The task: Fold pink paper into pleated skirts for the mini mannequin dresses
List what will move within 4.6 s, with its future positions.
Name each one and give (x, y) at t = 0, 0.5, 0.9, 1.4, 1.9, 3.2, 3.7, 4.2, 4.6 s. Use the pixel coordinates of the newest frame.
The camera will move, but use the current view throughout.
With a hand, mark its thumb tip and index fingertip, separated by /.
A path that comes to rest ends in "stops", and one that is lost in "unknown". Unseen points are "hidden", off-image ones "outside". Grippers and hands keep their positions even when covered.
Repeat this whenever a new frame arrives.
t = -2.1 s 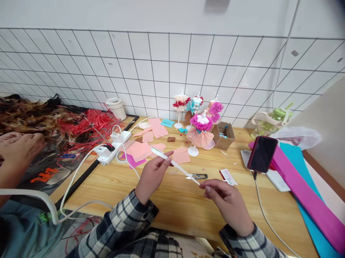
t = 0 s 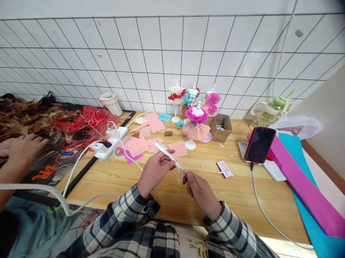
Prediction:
left hand: (167, 160)/(165, 150) (169, 163)/(167, 153) (168, 164)/(166, 153) (169, 165)/(167, 154) (168, 163)/(168, 154) (171, 166)/(171, 156) (173, 167)/(172, 157) (172, 166)/(172, 158) (170, 166)/(170, 157)

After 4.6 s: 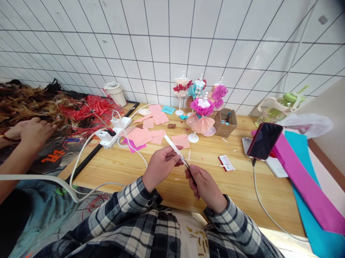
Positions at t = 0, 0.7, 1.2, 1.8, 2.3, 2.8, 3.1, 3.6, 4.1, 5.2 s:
white tape roll: (171, 144) (172, 145) (177, 137) (172, 134) (175, 135) (175, 136) (174, 135) (173, 136) (173, 136) (171, 138)
black thread snips: (188, 168) (199, 168) (200, 166) (190, 168) (191, 170) (188, 168) stops
left hand: (173, 155)/(173, 147) (175, 160)/(172, 145) (176, 165)/(174, 143) (176, 163)/(171, 139) (177, 164)/(169, 138) (176, 166)/(172, 140) (176, 167)/(171, 140) (178, 167)/(173, 140) (177, 168)/(172, 141) (180, 173)/(168, 139)
right hand: (181, 163)/(177, 176) (179, 167)/(178, 167) (182, 163)/(182, 160) (186, 166)/(177, 174) (184, 169)/(178, 178) (180, 167)/(177, 176) (178, 167)/(176, 175) (180, 167)/(178, 176) (180, 166)/(179, 176) (178, 166)/(176, 175)

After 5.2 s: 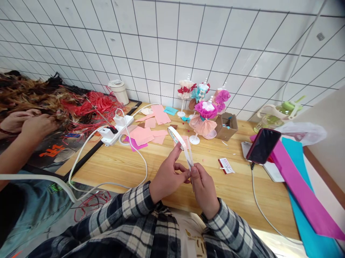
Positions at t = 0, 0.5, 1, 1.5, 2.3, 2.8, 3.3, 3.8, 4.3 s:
white tape roll: (176, 138) (177, 140) (172, 137) (183, 143) (178, 137) (178, 144) (172, 151) (172, 148) (174, 144)
black thread snips: (191, 167) (192, 168) (199, 161) (207, 154) (211, 154) (207, 157) (209, 159) (208, 165) (197, 163)
left hand: (184, 173)/(172, 139) (184, 174)/(174, 141) (183, 171)/(173, 139) (187, 181)/(182, 145) (182, 169)/(167, 135) (175, 159)/(173, 150) (174, 154)/(176, 149) (175, 154)/(175, 155) (171, 153)/(172, 155)
right hand: (182, 166)/(179, 175) (184, 166)/(179, 174) (192, 174)/(191, 163) (184, 153)/(184, 156) (192, 155)/(194, 158) (188, 155)/(190, 160) (189, 157)/(191, 163) (188, 160)/(187, 147) (181, 162)/(180, 164)

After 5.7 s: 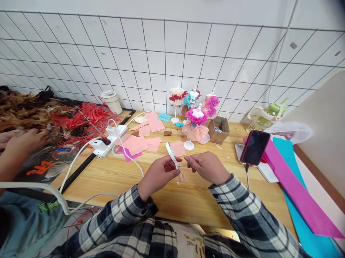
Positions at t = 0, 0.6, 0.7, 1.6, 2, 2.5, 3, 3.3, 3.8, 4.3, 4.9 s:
white tape roll: (171, 156) (173, 156) (172, 157) (174, 156) (172, 157) (168, 147) (167, 155) (167, 154) (157, 146) (158, 148) (162, 149)
black thread snips: (185, 166) (185, 166) (187, 164) (184, 167) (188, 161) (196, 158) (202, 162) stops
long white tape strip: hidden hidden hidden hidden hidden hidden (178, 163) (177, 163) (227, 167) (227, 172) (227, 172)
long white tape strip: hidden hidden hidden hidden hidden hidden hidden hidden (170, 163) (171, 168) (177, 167)
left hand: (171, 170)/(172, 160) (174, 171)/(174, 159) (173, 171)/(173, 159) (174, 173)/(174, 156) (173, 170)/(173, 159) (170, 156)/(163, 141) (170, 160)/(162, 143) (170, 159)/(160, 142) (157, 150)/(154, 138) (160, 152)/(156, 138) (162, 154)/(156, 140)
right hand: (176, 156)/(179, 166) (176, 155)/(181, 165) (178, 154)/(182, 165) (175, 156)/(179, 167) (180, 153)/(179, 163) (186, 159)/(186, 152) (172, 159)/(171, 158) (171, 159)/(171, 160) (216, 163)/(218, 166) (216, 170)/(217, 171) (216, 169)/(217, 171)

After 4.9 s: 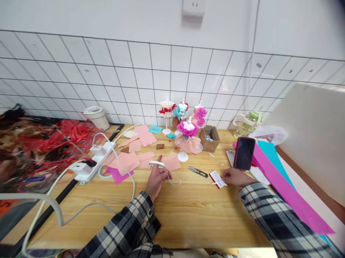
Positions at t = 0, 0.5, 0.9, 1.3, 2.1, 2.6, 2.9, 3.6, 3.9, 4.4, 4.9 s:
white tape roll: (157, 164) (162, 165) (170, 172) (173, 173) (168, 171) (171, 169) (169, 172) (189, 177) (199, 164) (197, 162) (197, 162)
long white tape strip: (224, 180) (228, 180) (232, 179) stops
long white tape strip: (175, 183) (180, 176) (185, 187) (185, 184) (218, 174) (216, 171) (216, 171) (234, 181) stops
left hand: (157, 170)/(150, 155) (164, 176)/(155, 157) (175, 186)/(162, 163) (175, 187)/(163, 163) (165, 178)/(165, 163) (167, 175)/(171, 177) (164, 172)/(168, 177) (185, 187)/(181, 187) (196, 175)/(197, 166) (188, 199)/(193, 199) (215, 209)/(217, 196)
right hand: (213, 178)/(213, 180) (199, 174)/(196, 170) (172, 182)/(171, 180) (173, 182)/(174, 183) (208, 171)/(208, 173) (210, 173)/(204, 168) (209, 175)/(205, 167) (208, 226)/(197, 221) (207, 224)/(198, 219) (235, 175)/(231, 172) (228, 176)/(226, 178)

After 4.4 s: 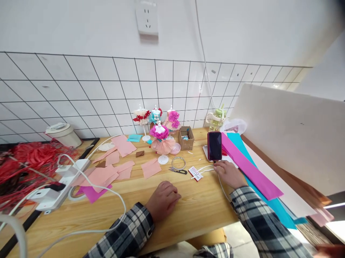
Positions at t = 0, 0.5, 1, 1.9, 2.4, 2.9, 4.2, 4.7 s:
short white tape piece: (192, 178) (192, 178) (192, 178) (192, 178) (192, 178) hidden (148, 168) (149, 169)
left hand: (166, 197)/(171, 196) (192, 200)/(193, 188) (200, 176)/(201, 171) (187, 169)/(189, 166) (163, 185)/(171, 178) (124, 173)/(133, 172) (133, 176)/(138, 175) (139, 179)/(140, 178)
right hand: (207, 165)/(204, 164) (203, 167)/(202, 170) (202, 176)/(198, 175) (194, 175)/(191, 171) (206, 174)/(209, 164) unknown

